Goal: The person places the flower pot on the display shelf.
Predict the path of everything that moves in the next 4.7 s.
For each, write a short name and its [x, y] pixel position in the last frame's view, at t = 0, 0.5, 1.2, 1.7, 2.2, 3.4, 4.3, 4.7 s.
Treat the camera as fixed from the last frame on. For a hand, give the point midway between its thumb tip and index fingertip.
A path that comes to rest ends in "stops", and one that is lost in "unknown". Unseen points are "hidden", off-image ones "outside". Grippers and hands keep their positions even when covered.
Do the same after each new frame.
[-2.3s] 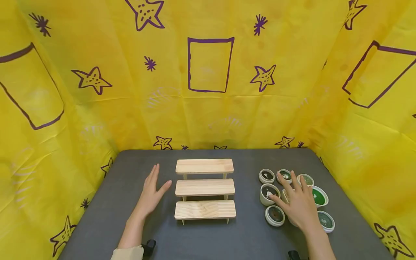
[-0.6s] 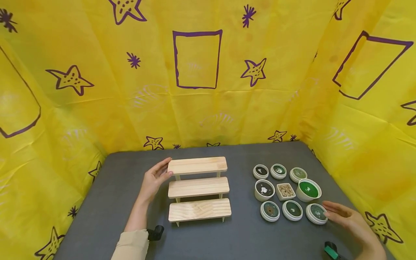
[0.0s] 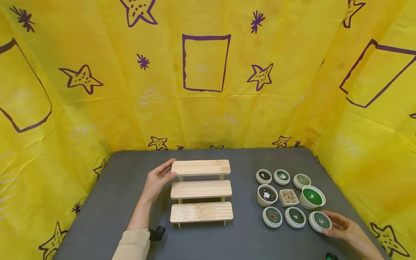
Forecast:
small white round pot with teal filling: [320, 222] [320, 222] [325, 221] [323, 210] [291, 193] [226, 160] [190, 158] [182, 159]
right hand: [321, 224] [322, 223] [325, 223] [324, 211] [293, 193] [224, 160] [187, 159] [179, 160]

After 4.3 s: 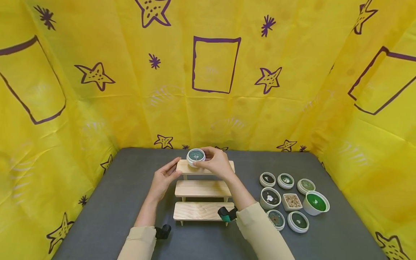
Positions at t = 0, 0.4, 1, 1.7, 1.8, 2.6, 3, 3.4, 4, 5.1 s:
small white round pot with teal filling: [196, 157] [188, 157] [187, 161] stops
right hand: [193, 158] [185, 158] [183, 160] [189, 157] [193, 155] [227, 153] [248, 160] [266, 169] [296, 184] [306, 214]

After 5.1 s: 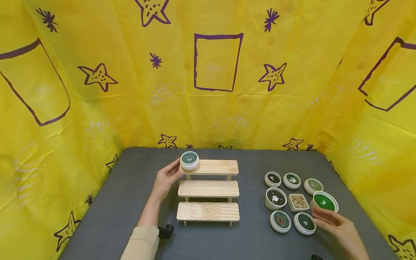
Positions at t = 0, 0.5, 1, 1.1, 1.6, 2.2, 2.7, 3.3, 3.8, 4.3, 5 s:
small white round pot with dark green filling: [305, 223] [304, 223] [304, 223] [304, 223] [304, 222] [305, 222] [308, 219] [295, 207] [276, 196] [255, 185] [231, 173]
right hand: [313, 215] [308, 222] [307, 224] [307, 224] [307, 224] [308, 223] [312, 220] [298, 209] [279, 196] [257, 184] [232, 173]

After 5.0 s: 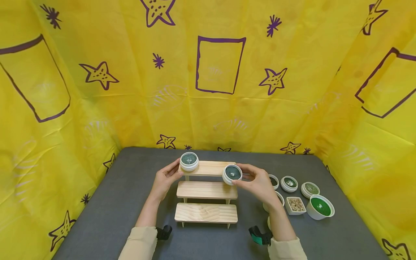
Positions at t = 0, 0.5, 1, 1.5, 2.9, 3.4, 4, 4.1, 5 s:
small white round pot with dark green filling: [232, 174] [224, 166] [213, 162] [211, 161] stops
right hand: [231, 175] [223, 167] [212, 162] [210, 160] [209, 160] [218, 157] [243, 161] [246, 163] [278, 184]

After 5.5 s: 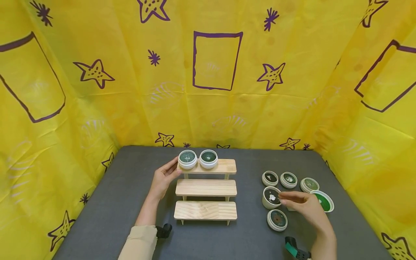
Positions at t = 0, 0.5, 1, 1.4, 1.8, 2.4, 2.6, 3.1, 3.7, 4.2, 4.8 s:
small white round pot with orange-spotted gray filling: [277, 220] [277, 220] [277, 220] [277, 220] [277, 220] [276, 219] [276, 219] [274, 219] [272, 219] [268, 214] [260, 200]
right hand: [281, 199] [285, 212] [282, 217] [281, 220] [279, 221] [278, 222] [277, 222] [277, 222] [275, 221] [270, 215] [263, 201]

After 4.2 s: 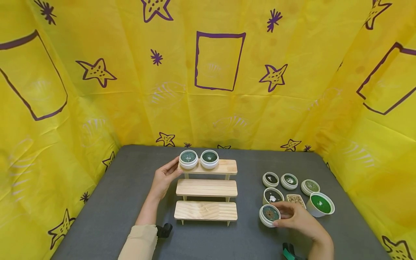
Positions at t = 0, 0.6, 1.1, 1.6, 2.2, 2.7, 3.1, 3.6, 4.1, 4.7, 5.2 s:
small white round pot with orange-spotted gray filling: [270, 215] [262, 201] [255, 188] [249, 175] [240, 165] [231, 162] stops
right hand: [271, 217] [263, 202] [255, 190] [248, 177] [239, 166] [230, 162] [229, 161] [229, 160] [229, 159] [230, 160] [240, 160]

